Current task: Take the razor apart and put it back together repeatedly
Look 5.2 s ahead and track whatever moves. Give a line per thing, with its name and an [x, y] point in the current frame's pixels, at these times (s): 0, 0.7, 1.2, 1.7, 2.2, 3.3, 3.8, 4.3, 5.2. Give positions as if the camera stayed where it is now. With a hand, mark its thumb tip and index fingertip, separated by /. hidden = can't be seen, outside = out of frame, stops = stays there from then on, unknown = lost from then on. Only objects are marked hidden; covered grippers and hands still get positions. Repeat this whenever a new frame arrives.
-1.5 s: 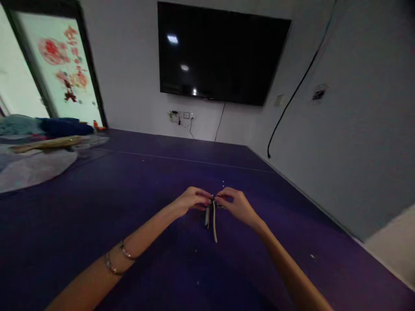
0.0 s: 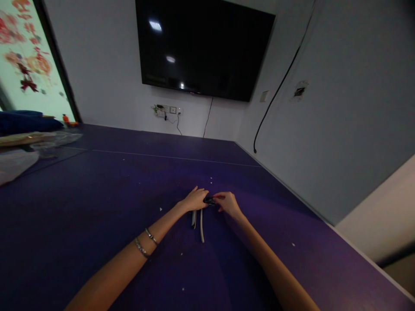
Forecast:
black and silver razor: [194, 218] [194, 218] [194, 218] [194, 218] [194, 218] [195, 203] [211, 203] [255, 212] [258, 214]
left hand: [209, 204]/[209, 195] [208, 207]/[210, 201] [209, 207]/[209, 205] [209, 205]/[211, 195] [200, 202]/[195, 206] [197, 212]/[192, 217] [213, 216]/[206, 215] [209, 223]/[199, 227] [203, 222]/[199, 224]
right hand: [215, 199]/[212, 197] [215, 201]/[211, 201] [217, 202]/[211, 204] [220, 200]/[215, 196] [221, 199]/[218, 197] [214, 199]/[213, 196] [209, 204]/[210, 200] [254, 211]/[253, 213] [258, 214]/[256, 216]

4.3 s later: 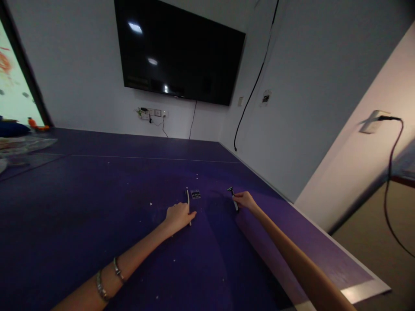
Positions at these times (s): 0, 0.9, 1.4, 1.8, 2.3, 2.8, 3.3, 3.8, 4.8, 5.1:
long curved beige handle: [189, 206] [189, 205] [202, 196] [208, 196] [245, 197] [246, 205] stops
pack of razor blade cartridges: [196, 194] [196, 194] [196, 194] [196, 194] [196, 194] [195, 195] [196, 195] [195, 194] [242, 195] [252, 200]
left hand: [195, 212]/[187, 216] [190, 211]/[187, 214] [201, 205]/[197, 210] [209, 207]/[204, 209] [193, 194]/[192, 193] [192, 200]/[191, 190] [193, 198]/[195, 190] [194, 198]/[194, 188] [199, 204]/[198, 193] [184, 202]/[183, 195]
right hand: [233, 199]/[233, 200] [237, 202]/[235, 203] [216, 190]/[214, 188] [206, 195]/[207, 192] [244, 194]/[242, 196] [246, 202]/[245, 207] [244, 201]/[245, 206] [246, 196]/[245, 199] [245, 202]/[239, 191] [257, 204]/[250, 195]

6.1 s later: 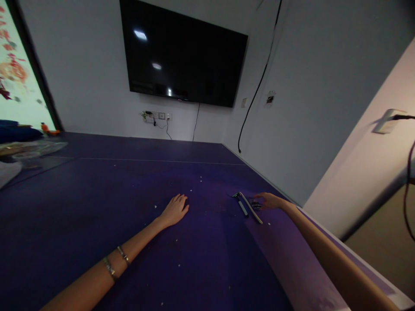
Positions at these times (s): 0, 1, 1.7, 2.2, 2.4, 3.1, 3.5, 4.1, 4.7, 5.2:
black and silver razor: [241, 206] [241, 206] [241, 206] [241, 206] [241, 206] [241, 206] [241, 205] [241, 204] [211, 192] [199, 194]
left hand: [188, 206]/[188, 199] [153, 203]/[152, 198] [154, 205]/[153, 199] [154, 205]/[153, 199] [154, 205]/[153, 199] [153, 205]/[152, 198] [153, 204]/[153, 198] [153, 204]/[153, 198] [203, 194]/[202, 200] [202, 194]/[199, 204]

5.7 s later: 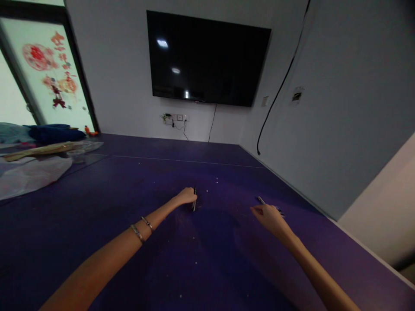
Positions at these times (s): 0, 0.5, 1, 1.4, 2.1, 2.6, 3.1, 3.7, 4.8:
long curved beige handle: [264, 203] [264, 203] [270, 213] [270, 213] [213, 204] [207, 206] stops
pack of razor blade cartridges: [276, 211] [276, 211] [276, 211] [276, 211] [276, 211] [276, 211] [276, 211] [279, 210] [237, 200]
left hand: [195, 197]/[194, 200] [195, 201]/[193, 201] [197, 204]/[191, 206] [196, 203]/[192, 206] [197, 203]/[193, 206] [197, 203]/[193, 206] [188, 194]/[186, 199] stops
right hand: [252, 208]/[252, 214] [268, 212]/[266, 214] [271, 213]/[277, 219] [269, 215]/[274, 221] [213, 203]/[216, 207] [206, 204]/[209, 206] [233, 201]/[231, 193] [281, 216]/[274, 203] [238, 204]/[237, 196]

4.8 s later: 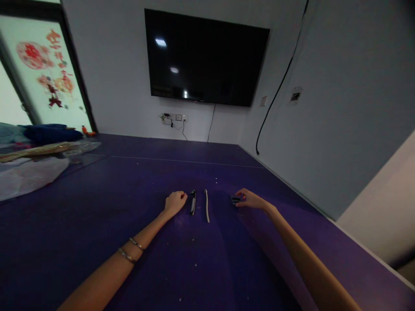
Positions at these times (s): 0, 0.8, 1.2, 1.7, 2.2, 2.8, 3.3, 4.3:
pack of razor blade cartridges: [237, 200] [217, 200] [217, 198] hidden hidden [217, 200] stops
left hand: [186, 194]/[185, 200] [186, 195]/[185, 200] [186, 195]/[185, 200] [186, 195]/[185, 200] [186, 195]/[185, 200] [186, 196]/[185, 200] [186, 196]/[185, 200] [173, 192]/[173, 188]
right hand: [237, 205]/[236, 196] [215, 206]/[214, 197] [215, 203]/[215, 195] [206, 206]/[209, 211] [204, 207]/[206, 211] [217, 207]/[214, 196] [217, 207]/[214, 195] [234, 203]/[231, 198]

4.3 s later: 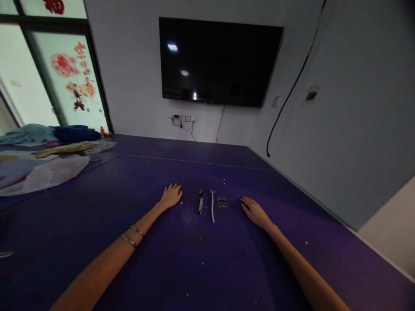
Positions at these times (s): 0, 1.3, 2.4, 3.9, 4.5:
black and silver razor: [201, 202] [201, 202] [199, 197] [187, 193] [188, 184]
left hand: [182, 191]/[181, 187] [183, 186]/[182, 187] [203, 194]/[200, 197] [191, 184]/[189, 191] [190, 176]/[193, 184]

